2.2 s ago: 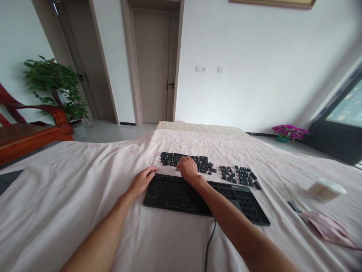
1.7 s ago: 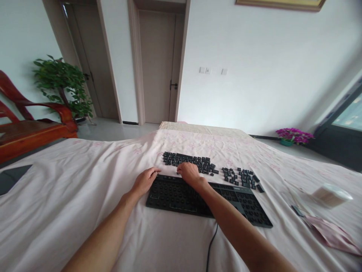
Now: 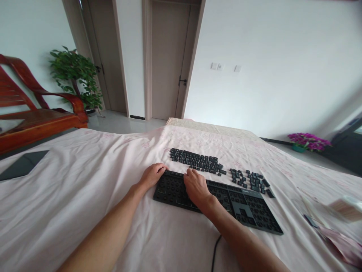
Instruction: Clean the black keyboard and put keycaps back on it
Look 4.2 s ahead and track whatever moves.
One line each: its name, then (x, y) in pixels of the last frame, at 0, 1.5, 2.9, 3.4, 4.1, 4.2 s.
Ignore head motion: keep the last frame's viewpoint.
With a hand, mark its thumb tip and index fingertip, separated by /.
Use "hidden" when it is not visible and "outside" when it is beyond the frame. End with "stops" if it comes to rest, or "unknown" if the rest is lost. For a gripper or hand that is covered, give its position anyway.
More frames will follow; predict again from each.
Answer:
black keycap: (191, 167) (190, 170) (191, 177) hidden hidden hidden
right hand: (189, 180)/(186, 181) (192, 169)/(191, 170) (193, 176)/(193, 182) (197, 182)/(193, 181) (196, 184)/(192, 181) (195, 185)/(192, 181)

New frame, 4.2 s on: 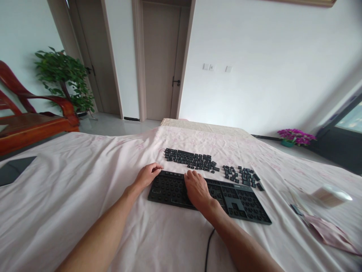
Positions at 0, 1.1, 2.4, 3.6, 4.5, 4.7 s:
black keycap: (188, 166) (187, 170) (191, 177) hidden hidden hidden
right hand: (189, 182)/(186, 180) (189, 167)/(189, 169) (193, 175)/(191, 177) (194, 185)/(191, 184) (193, 166)/(193, 169) (194, 166)/(192, 169)

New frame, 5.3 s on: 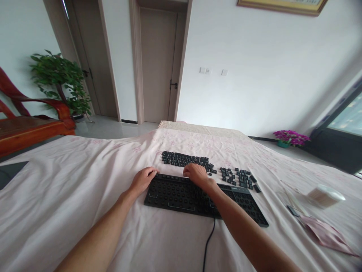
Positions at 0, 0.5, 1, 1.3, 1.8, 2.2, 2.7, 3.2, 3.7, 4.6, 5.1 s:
black keycap: (185, 175) (185, 174) (191, 174) (192, 181) (191, 181) hidden hidden hidden hidden hidden hidden
right hand: (186, 174)/(186, 174) (186, 173)/(186, 174) (192, 174)/(190, 173) (194, 180)/(191, 179) (196, 182)/(192, 185) (196, 185)/(191, 184) (194, 182)/(192, 185) (197, 187)/(192, 187) (197, 168)/(195, 171) (194, 173)/(192, 174) (193, 173)/(191, 174)

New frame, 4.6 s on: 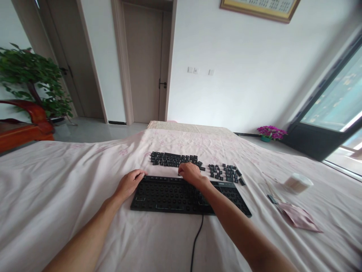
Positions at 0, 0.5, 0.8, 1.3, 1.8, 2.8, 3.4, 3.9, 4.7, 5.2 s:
black keycap: hidden hidden hidden (186, 169) (186, 169) (187, 169) (185, 172) (185, 173) (191, 180) (191, 180)
right hand: (182, 172)/(181, 172) (182, 171)/(180, 172) (182, 171)/(180, 171) (187, 178)/(184, 178) (188, 180)/(186, 184) (188, 167)/(188, 170) (187, 170)/(186, 172) (187, 171)/(186, 173) (192, 178)/(191, 182) (194, 182)/(192, 185)

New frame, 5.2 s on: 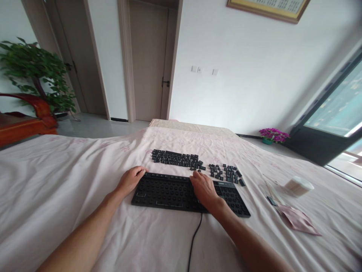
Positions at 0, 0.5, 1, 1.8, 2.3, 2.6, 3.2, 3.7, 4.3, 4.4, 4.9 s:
black keycap: (191, 168) (191, 168) (190, 168) (189, 171) (194, 171) (196, 179) stops
right hand: (195, 181)/(193, 184) (197, 179)/(192, 179) (192, 167)/(192, 171) (190, 171)/(190, 172) (195, 171)/(192, 172) (198, 179)/(195, 180) stops

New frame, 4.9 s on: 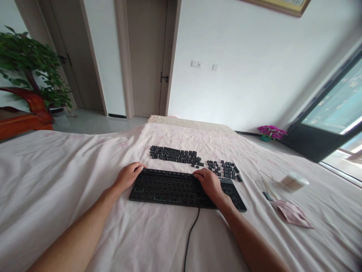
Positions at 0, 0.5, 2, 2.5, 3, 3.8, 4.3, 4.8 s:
black keycap: (193, 165) (193, 165) (193, 165) (190, 167) (191, 168) (198, 177) hidden hidden
right hand: (196, 174)/(193, 175) (195, 175)/(192, 176) (194, 165)/(193, 166) (191, 166)/(191, 167) (192, 167)/(191, 168) (199, 174)/(198, 178) (200, 184)/(197, 183) (201, 164)/(199, 167)

